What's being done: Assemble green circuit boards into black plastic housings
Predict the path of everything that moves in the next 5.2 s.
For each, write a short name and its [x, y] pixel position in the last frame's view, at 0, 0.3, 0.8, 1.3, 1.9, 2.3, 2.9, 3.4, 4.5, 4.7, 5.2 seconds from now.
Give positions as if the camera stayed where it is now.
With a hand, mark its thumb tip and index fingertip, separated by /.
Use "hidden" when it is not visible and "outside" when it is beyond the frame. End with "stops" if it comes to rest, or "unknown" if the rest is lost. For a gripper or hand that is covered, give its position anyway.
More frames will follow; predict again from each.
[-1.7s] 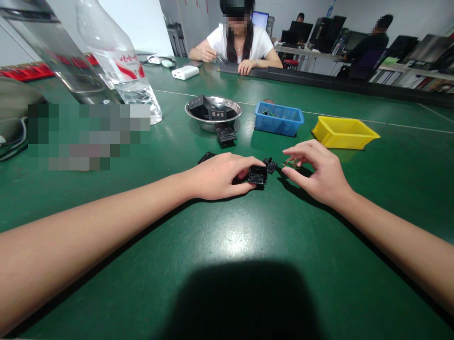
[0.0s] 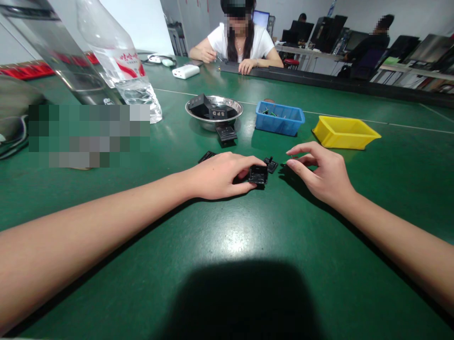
small green circuit board: [295, 164] [295, 164] [292, 164] [290, 163] [291, 164] [290, 163] [289, 162] [288, 164] [284, 165] [281, 166] [288, 162]
right hand: [287, 162]/[289, 157] [286, 164]/[289, 157] [288, 168]/[290, 165] [286, 167]/[284, 159] [286, 168]/[285, 158] [286, 168]/[285, 160] [286, 167]/[295, 177] [284, 170]/[298, 179] [279, 174]/[284, 160] [277, 173]/[276, 160] [278, 170]/[276, 160]

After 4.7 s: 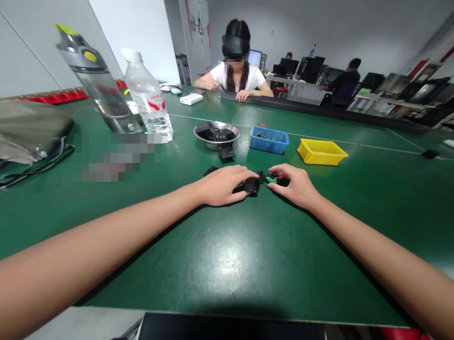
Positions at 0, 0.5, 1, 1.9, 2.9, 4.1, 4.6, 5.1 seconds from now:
small green circuit board: [272, 178] [277, 176] [278, 180] [279, 183] [277, 181] [248, 169] [255, 177] [258, 175]
black plastic housing: [252, 185] [250, 184] [248, 183] [248, 185] [244, 181] hidden [241, 179] [241, 179]
left hand: [248, 192]/[258, 181] [251, 193]/[255, 181] [246, 193]/[253, 181] [243, 191]/[252, 180] [243, 190]/[242, 178] [249, 177]/[243, 173] [250, 184]/[253, 172] [256, 184]/[256, 172]
right hand: [268, 185]/[267, 174] [269, 182]/[268, 174] [270, 185]/[270, 179] [281, 188]/[271, 178] [278, 183]/[273, 180] [250, 176]/[249, 179] [255, 188]/[253, 173] [256, 185]/[256, 174]

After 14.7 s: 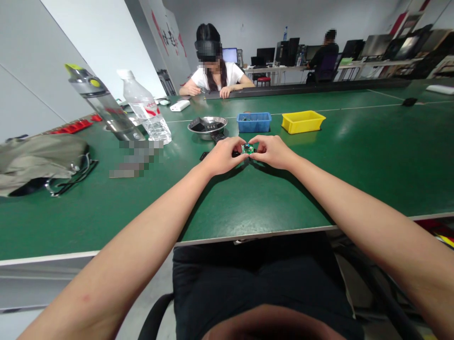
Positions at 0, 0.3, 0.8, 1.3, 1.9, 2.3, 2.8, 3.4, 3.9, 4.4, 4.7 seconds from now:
right hand: [250, 156]/[247, 149] [250, 157]/[247, 149] [250, 156]/[246, 150] [248, 151]/[247, 148] [250, 152]/[251, 153] [251, 152]/[251, 153] stops

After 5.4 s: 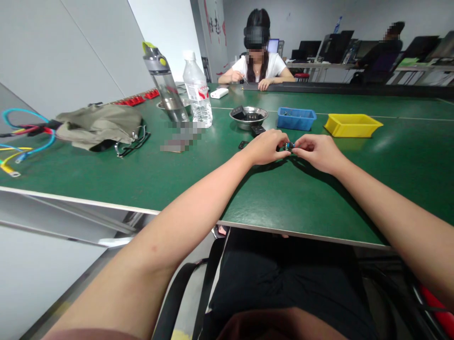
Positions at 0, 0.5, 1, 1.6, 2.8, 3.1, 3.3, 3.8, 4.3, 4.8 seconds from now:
right hand: [290, 151]/[294, 151] [293, 146]/[294, 148] [293, 145]/[294, 148] [292, 146]/[293, 149] [291, 145]/[289, 140] [290, 146]/[286, 142] [290, 146]/[286, 143] [291, 144]/[288, 142] [290, 148]/[288, 147] [290, 150]/[286, 148]

